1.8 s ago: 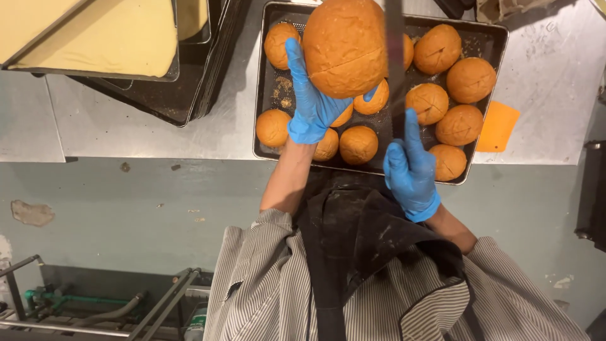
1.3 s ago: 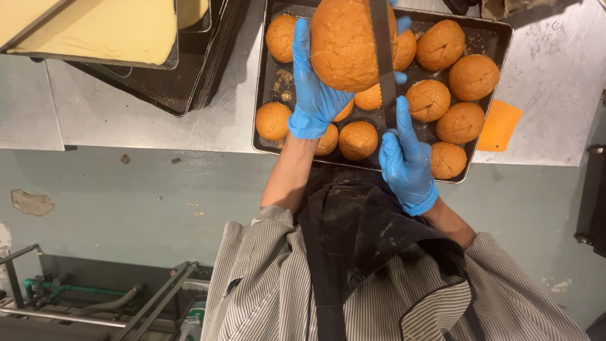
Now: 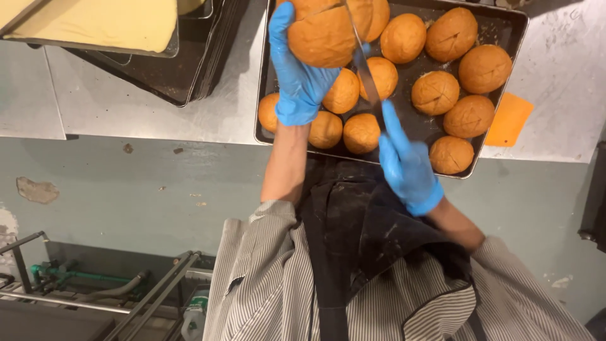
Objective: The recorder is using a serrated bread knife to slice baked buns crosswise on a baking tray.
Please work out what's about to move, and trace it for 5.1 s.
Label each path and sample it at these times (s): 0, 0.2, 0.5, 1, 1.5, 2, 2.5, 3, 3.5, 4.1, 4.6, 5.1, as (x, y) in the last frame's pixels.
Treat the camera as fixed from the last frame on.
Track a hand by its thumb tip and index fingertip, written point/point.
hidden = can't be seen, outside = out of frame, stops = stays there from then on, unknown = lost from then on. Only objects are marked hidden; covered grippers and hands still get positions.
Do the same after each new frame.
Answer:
serrated bread knife: (365, 74) (357, 79) (349, 73) (345, 87) (357, 100) (374, 57) (372, 57) (369, 55) (356, 64) (348, 64) (345, 61) (344, 68)
round baked bun: (327, 28) (315, 21) (313, 22) (313, 25) (256, 12) (326, 24) (333, 30) (330, 25) (306, 18) (294, 20) (288, 24) (296, 27)
left hand: (281, 12)/outside (261, 3)/outside (256, 8)/outside (257, 11)/outside (206, 6)/outside (280, 11)/outside (292, 17)/outside (291, 11)/outside (260, 4)/outside (246, 2)/outside (239, 8)/outside (249, 3)/outside
right hand: (381, 141)/(386, 102) (375, 139)/(381, 104) (367, 128)/(370, 90) (365, 140)/(367, 106) (424, 179)/(415, 156) (383, 129)/(395, 92) (381, 128)/(392, 90) (384, 126)/(389, 87) (377, 139)/(378, 126) (374, 136)/(376, 98) (371, 129)/(372, 91) (373, 138)/(371, 102)

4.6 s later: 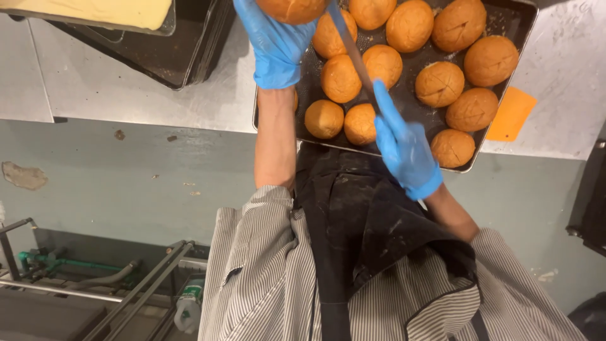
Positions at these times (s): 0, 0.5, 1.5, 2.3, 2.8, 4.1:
serrated bread knife: (351, 49) (350, 57) (378, 93) (541, 169) (526, 150) (441, 64)
round baked bun: (292, 8) (295, 11) outside (468, 138) (442, 145) (442, 145)
round baked bun: (409, 26) (409, 26) (409, 26) (409, 26) (397, 53) (402, 42)
left hand: outside outside outside (437, 128)/(432, 116) (406, 57)/(399, 41) (385, 35)/(404, 13)
right hand: (376, 122)/(379, 82) (377, 131)/(378, 93) (433, 197)/(435, 170) (503, 223)/(525, 210) (497, 209)/(518, 192) (426, 128)/(449, 94)

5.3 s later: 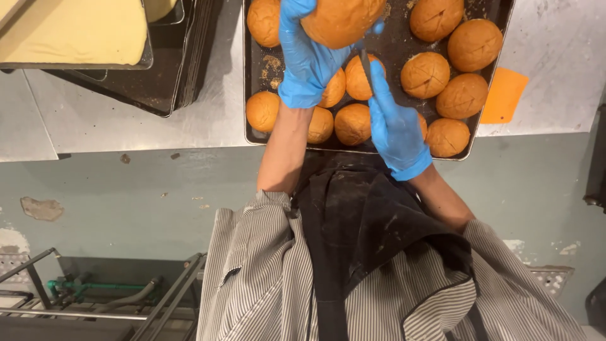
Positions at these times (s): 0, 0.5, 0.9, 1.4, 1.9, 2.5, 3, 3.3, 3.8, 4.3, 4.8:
serrated bread knife: (365, 62) (372, 89) (376, 34) (373, 47) (371, 42) (364, 56) (358, 37) (353, 55) (424, 48) (370, 34) (364, 41)
round baked bun: (341, 15) (287, 1) (335, 17) (336, 12) (341, 15) (332, 5) (334, 5) (327, 3) (317, 0) (343, 10) (334, 11)
left hand: (304, 5)/outside outside outside outside outside outside outside unknown
right hand: (372, 107)/(377, 70) (430, 169)/(425, 149) (383, 105)/(397, 67) (384, 117)/(394, 81) (379, 109)/(390, 71) (378, 123)/(386, 87) (366, 92)/(370, 53) (384, 131)/(386, 101) (429, 131)/(440, 104) (378, 100)/(387, 60) (381, 123)/(388, 85)

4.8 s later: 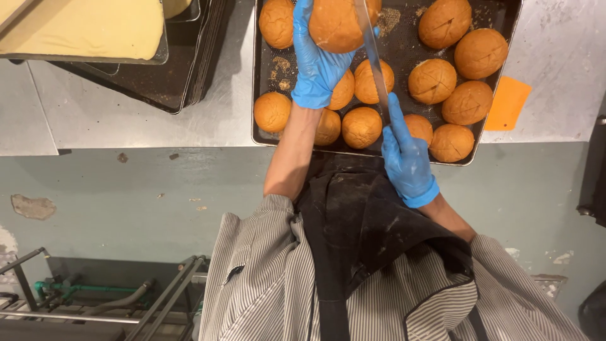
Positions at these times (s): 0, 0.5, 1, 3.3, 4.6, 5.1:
serrated bread knife: (372, 52) (366, 48) (356, 47) (436, 152) (469, 108) (474, 106)
round baked bun: (343, 21) (338, 20) (320, 20) (342, 20) (413, 49) (413, 49)
oval scored bun: (444, 23) (444, 23) (444, 23) (444, 23) hidden (466, 62)
left hand: (305, 6)/outside (294, 6)/outside outside (351, 16)/(345, 12) unknown
right hand: (385, 132)/(394, 96) (380, 120)/(388, 83) (377, 123)/(384, 85) (447, 219)/(454, 192) (470, 178)/(483, 152) (475, 169)/(488, 143)

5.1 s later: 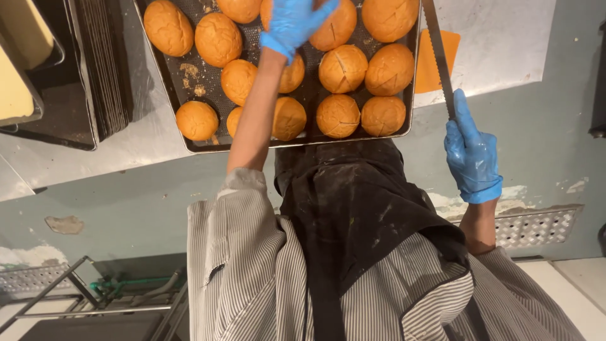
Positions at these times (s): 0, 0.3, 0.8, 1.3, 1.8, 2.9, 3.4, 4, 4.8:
serrated bread knife: (438, 52) (448, 49) (450, 58) (448, 55) (384, 33) (315, 35) (298, 38) (324, 1) (310, 11)
round baked bun: (292, 72) (292, 72) (292, 72) (417, 64) (378, 40) (174, 37) outside (188, 10) (159, 21)
right hand: (452, 123)/(460, 93) (460, 116)/(468, 85) (453, 123)/(465, 93) (446, 123)/(459, 91) (381, 87)/(399, 48) (329, 83)/(328, 41) (341, 114)/(333, 80) (342, 74)/(348, 24) (331, 83)/(330, 34)

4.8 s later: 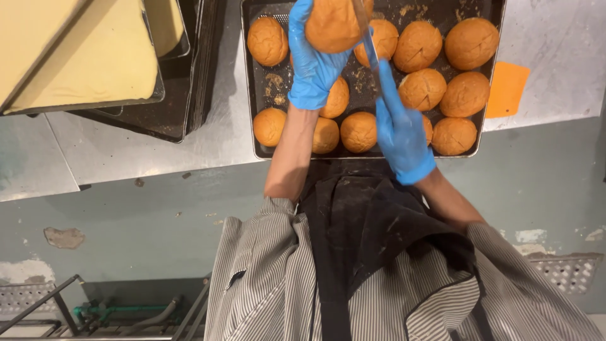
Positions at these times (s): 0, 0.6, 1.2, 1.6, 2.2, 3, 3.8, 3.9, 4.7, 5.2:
serrated bread knife: (368, 43) (357, 59) (350, 56) (355, 77) (367, 45) (366, 52) (348, 48) (346, 55) (341, 50) (338, 61)
round baked bun: (336, 21) (318, 15) (318, 17) (281, 12) (328, 24) (333, 25) (306, 18) (303, 17) (300, 14) (296, 19)
left hand: (302, 6)/outside outside (269, 1)/outside (244, 3)/outside (288, 8)/outside (297, 7)/outside unknown
right hand: (377, 103)/(383, 61) (374, 124)/(380, 88) (361, 101)/(364, 63) (416, 161)/(408, 137) (377, 109)/(387, 70) (373, 114)/(380, 76) (366, 107)/(373, 74) (365, 116)/(371, 80) (362, 114)/(369, 95) (361, 123)/(363, 88)

